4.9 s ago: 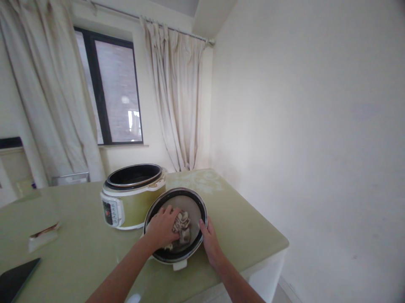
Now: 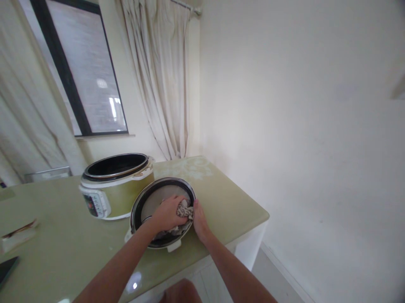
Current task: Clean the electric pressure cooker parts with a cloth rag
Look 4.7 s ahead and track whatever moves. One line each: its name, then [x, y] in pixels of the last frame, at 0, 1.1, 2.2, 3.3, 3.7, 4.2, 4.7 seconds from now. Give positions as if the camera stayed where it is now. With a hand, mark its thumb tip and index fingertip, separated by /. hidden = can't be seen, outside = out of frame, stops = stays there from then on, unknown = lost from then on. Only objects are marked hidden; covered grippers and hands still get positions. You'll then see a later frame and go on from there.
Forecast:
gray patterned cloth rag: [181, 215] [163, 201] [175, 199] [180, 203] [161, 214] [180, 210] [161, 219]
left hand: [185, 219]/[187, 205] [161, 193]/[161, 185] [174, 192]/[175, 184] [180, 199]/[182, 189] [161, 207]/[158, 199] [184, 209]/[183, 198] [163, 214]/[162, 203]

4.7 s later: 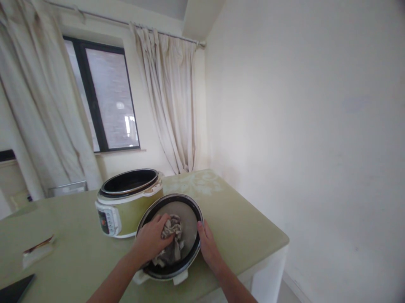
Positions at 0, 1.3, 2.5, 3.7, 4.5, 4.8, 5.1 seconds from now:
round pressure cooker lid: hidden [169, 235] [170, 232] hidden [175, 229] [175, 229] [178, 231]
gray patterned cloth rag: [170, 238] [189, 233] [185, 217] [166, 237] [166, 243] [187, 239] [159, 214]
left hand: [171, 232]/[170, 220] [191, 225]/[190, 217] [185, 208]/[182, 203] unknown

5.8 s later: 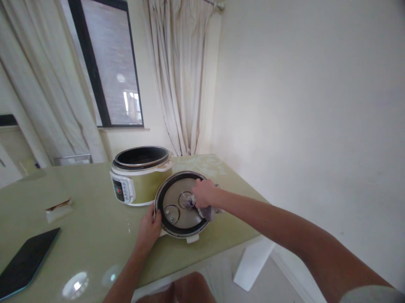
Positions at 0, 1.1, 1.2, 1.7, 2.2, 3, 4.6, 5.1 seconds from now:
round pressure cooker lid: [184, 205] [186, 208] [188, 209] [186, 205] [185, 205] [190, 202] [185, 207] [203, 192]
gray patterned cloth rag: hidden [187, 177] [172, 187] [188, 199] [187, 207] [186, 199] [201, 201] [152, 211]
left hand: [158, 210]/[160, 203] [156, 207]/[162, 204] [156, 209]/[162, 208] [157, 207]/[161, 202] [158, 208]/[155, 195] [184, 202]/[185, 191] [201, 195]/[200, 189] [149, 209]/[145, 201]

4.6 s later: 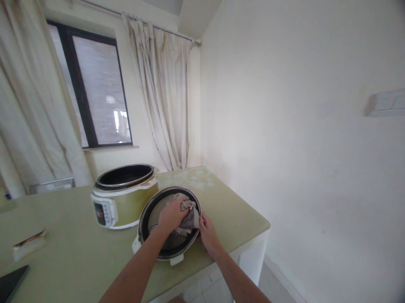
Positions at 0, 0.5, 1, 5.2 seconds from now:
round pressure cooker lid: [170, 223] [189, 205] hidden [190, 181]
gray patterned cloth rag: [185, 215] [134, 232] [140, 233] [163, 242]
copper-colored inner pot with black lining: [125, 180] [125, 180] [125, 180] [175, 234]
left hand: [185, 209]/[185, 202] [131, 230]/[127, 222] [139, 235]/[136, 225] [150, 216]/[159, 200]
right hand: [197, 214]/[191, 213] [211, 207]/[208, 207] unknown

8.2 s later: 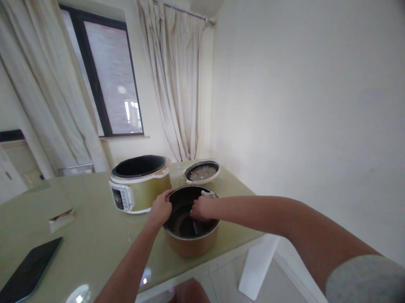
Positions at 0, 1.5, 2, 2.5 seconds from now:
gray patterned cloth rag: [204, 210] hidden [200, 207] [194, 228]

